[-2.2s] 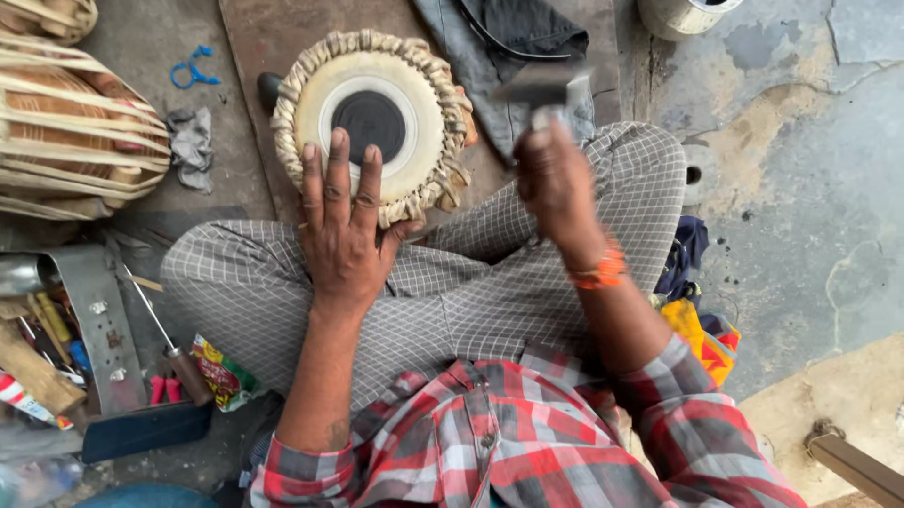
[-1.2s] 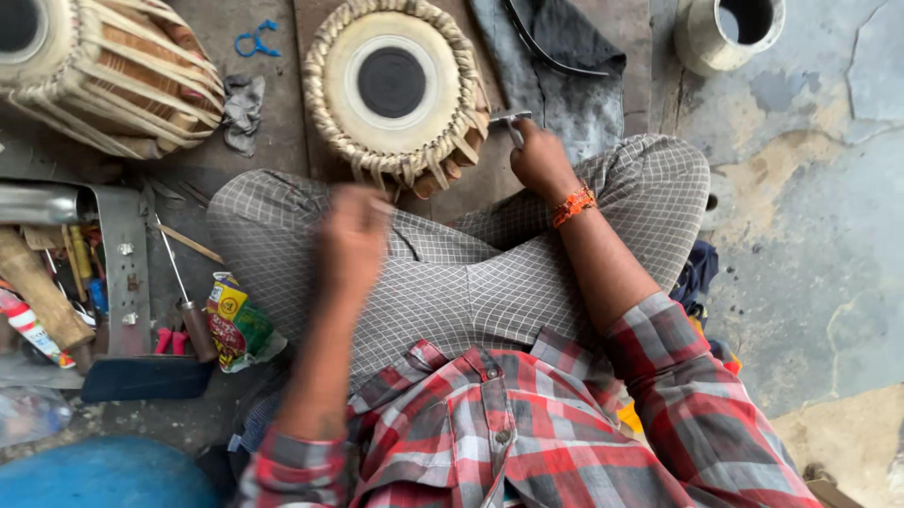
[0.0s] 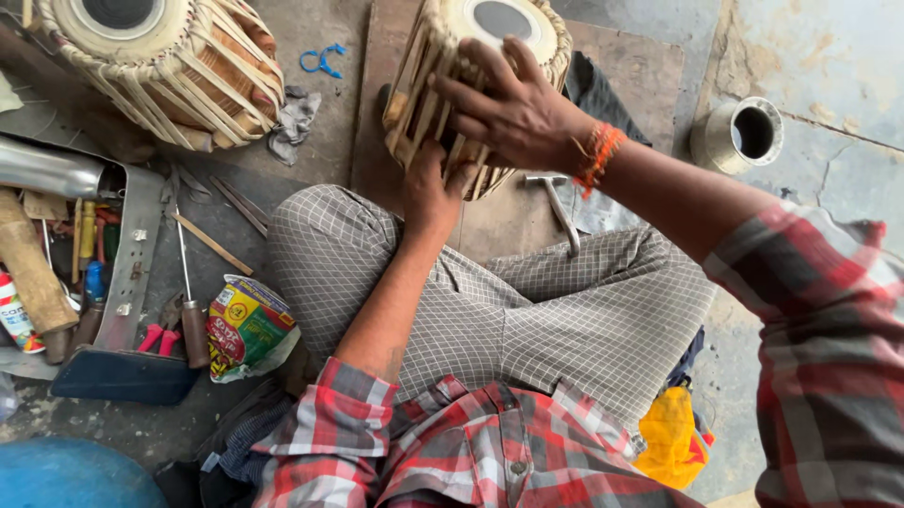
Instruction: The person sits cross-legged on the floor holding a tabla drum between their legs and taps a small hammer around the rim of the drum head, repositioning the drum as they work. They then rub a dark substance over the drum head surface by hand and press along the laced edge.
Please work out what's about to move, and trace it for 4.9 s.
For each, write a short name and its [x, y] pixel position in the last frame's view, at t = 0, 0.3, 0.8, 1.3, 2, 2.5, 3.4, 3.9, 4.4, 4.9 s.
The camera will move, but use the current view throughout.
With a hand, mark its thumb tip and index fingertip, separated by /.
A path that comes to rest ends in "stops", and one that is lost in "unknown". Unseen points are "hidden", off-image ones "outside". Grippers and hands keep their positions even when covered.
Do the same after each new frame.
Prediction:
small tabla drum with cream head and black centre: [475, 87] [475, 84] [475, 132] [476, 133] [474, 114] [478, 112] [474, 110] [476, 110] [479, 111] [467, 131]
small steel tuning hammer: [559, 209] [559, 209] [567, 199] [608, 175] [565, 217] [622, 211] [563, 210] [570, 226] [521, 220] [575, 212]
left hand: [481, 154]/[446, 136] [463, 131]/[431, 129] [513, 213]/[485, 193] [440, 148]/[409, 115] [487, 48]/[442, 15] [491, 42]/[444, 6] [488, 48]/[438, 20] unknown
right hand: [481, 149]/[452, 107] [453, 120]/[442, 79] [535, 194]/[568, 163] [607, 199]/[590, 177] [563, 241]/[560, 227] [610, 239]/[602, 223] [548, 227]/[550, 228] [557, 233]/[553, 235] [530, 244]/[539, 250] [575, 228]/[562, 233]

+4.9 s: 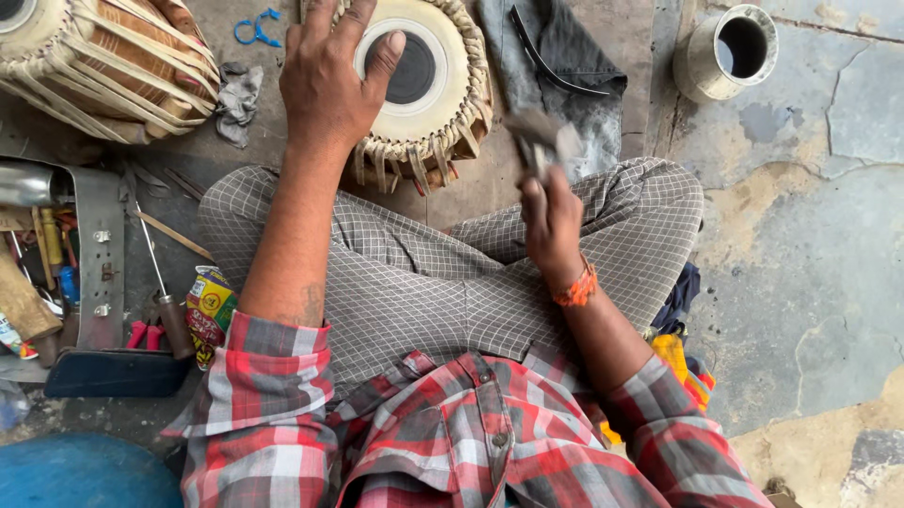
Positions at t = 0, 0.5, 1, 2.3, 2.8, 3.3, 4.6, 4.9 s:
small steel tuning hammer: [540, 162] [564, 142] [595, 237] [519, 173] [522, 162] [526, 107] [546, 137] [543, 137]
left hand: [399, 39]/outside [401, 47]/[374, 2] [395, 49]/[375, 1] [393, 42]/outside [386, 35]/outside [385, 29]/outside [415, 183]/[358, 85] [437, 163]/[339, 83]
right hand: [538, 180]/[528, 186] [555, 166]/[542, 183] [554, 221]/[544, 224] [510, 195]/[520, 203] [519, 179]/[513, 194] [509, 120]/[512, 141] [535, 157]/[535, 178] [533, 155]/[534, 174]

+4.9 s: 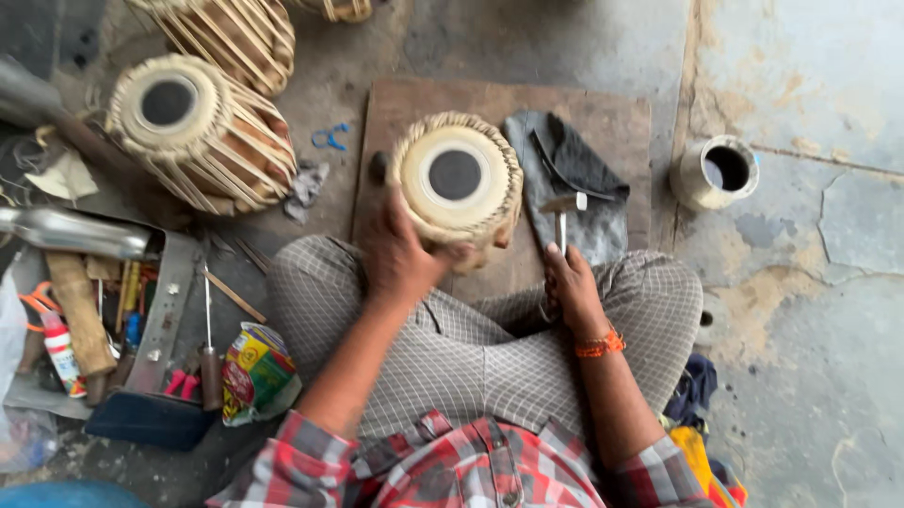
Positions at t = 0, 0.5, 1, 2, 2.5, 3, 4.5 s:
small tabla drum with cream head and black centre: [455, 186] [457, 193] [456, 189] [471, 199] stops
small steel tuning hammer: [561, 233] [564, 229] [565, 231] [570, 231] [571, 232] [568, 245] [577, 266]
left hand: [469, 248]/[397, 182] [450, 248]/[400, 179] [498, 262]/[478, 185] [469, 259]/[425, 182] [523, 272]/[501, 196] [511, 265]/[496, 196] [504, 279]/[501, 222]
right hand: [552, 247]/[552, 264] [553, 243]/[554, 259] [553, 244]/[556, 261] [560, 239]/[556, 254] [560, 240]/[558, 256] [562, 261]/[555, 263] [580, 284]/[572, 264]

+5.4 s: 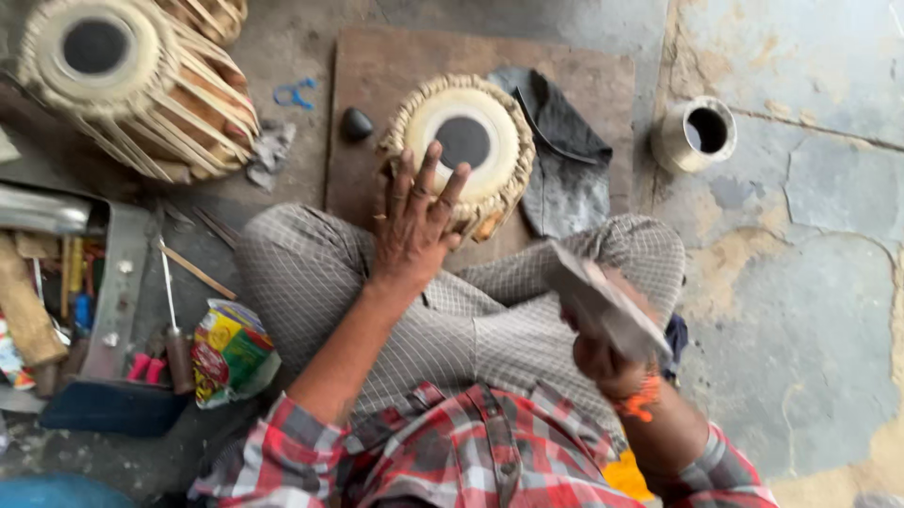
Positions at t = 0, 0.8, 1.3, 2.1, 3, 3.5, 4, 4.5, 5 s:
small tabla drum with cream head and black centre: [458, 155] [453, 149] [458, 161] [461, 156] [449, 124] [444, 125] [431, 125] [447, 137] [456, 164]
small steel tuning hammer: [600, 308] [578, 198] [547, 206] [547, 210] [691, 271] [527, 220] [656, 166] [552, 202] [563, 203]
left hand: [461, 237]/[459, 168] [463, 230]/[446, 151] [478, 225]/[410, 156] [505, 239]/[497, 164] [478, 146]/[477, 87] [465, 148]/[463, 86] [441, 140]/[428, 78] [465, 184]/[458, 123] [4, 236]/outside
right hand: [559, 279]/[553, 245] [559, 213]/[558, 196] [534, 219]/[532, 204] [531, 219]/[531, 205] [648, 277]/[631, 254] [528, 232]/[528, 209] [654, 204]/[646, 185] [549, 207]/[551, 189] [549, 212]/[545, 202]

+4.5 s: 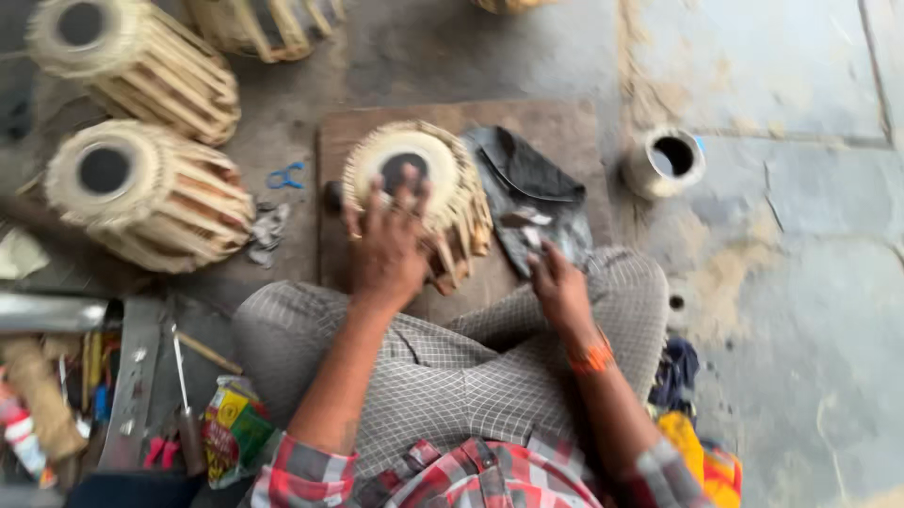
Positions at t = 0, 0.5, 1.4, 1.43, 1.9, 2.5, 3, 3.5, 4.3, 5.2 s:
small tabla drum with cream head and black centre: [417, 200] [431, 226] stops
small steel tuning hammer: [533, 243] [544, 243] [553, 237] [554, 237] [545, 255] [505, 214] [514, 231] [514, 231] [514, 231] [509, 216]
phone in dark blue flip case: [134, 491] [134, 491] [134, 491] [134, 491] [139, 499] hidden hidden hidden outside outside
left hand: [443, 239]/[428, 186] outside/[71, 139] [278, 350]/[245, 325] [265, 355]/[233, 334] [160, 429]/[27, 468] [295, 306]/[231, 274] [366, 246]/[323, 213] [359, 260]/[325, 229] [362, 415]/[354, 380] [567, 221]/[595, 125]
right hand: [528, 249]/[529, 231] [529, 254]/[526, 244] [543, 253]/[536, 246] [543, 254]/[537, 246] [528, 270]/[533, 266] [504, 226]/[501, 210] [624, 477]/[631, 479] outside/[622, 495] [780, 507]/outside [513, 223]/[520, 214]

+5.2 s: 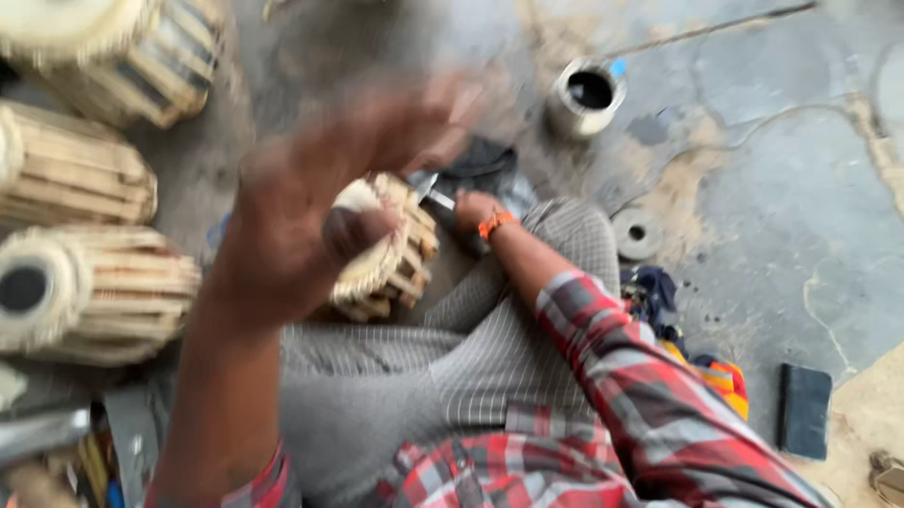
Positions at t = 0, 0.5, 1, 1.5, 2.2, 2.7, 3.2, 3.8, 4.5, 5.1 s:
small tabla drum with cream head and black centre: [381, 247] [352, 239] [334, 243] [334, 243] [334, 243] [352, 231] [348, 238] [349, 238] [342, 247] [342, 247]
small steel tuning hammer: [444, 200] [443, 153] [474, 177] [475, 183] [500, 215] [487, 282] [458, 275] [457, 285] [469, 286] [473, 281]
left hand: [372, 228]/[397, 116] [286, 221]/[271, 196] [313, 283]/[227, 256] [395, 302]/[318, 255] [414, 294]/[332, 251] [390, 298]/[339, 242] [408, 175]/[354, 135] [397, 169]/[341, 150] [389, 227]/[320, 183] [389, 312]/[313, 269]
right hand: [445, 207]/[450, 195] [432, 162]/[452, 169] [452, 198]/[463, 204] [449, 205]/[464, 208] [494, 240]/[490, 257] [487, 299]/[470, 300] [462, 279]/[438, 293] [452, 268]/[446, 287] [456, 268]/[452, 286] [465, 268]/[460, 288]

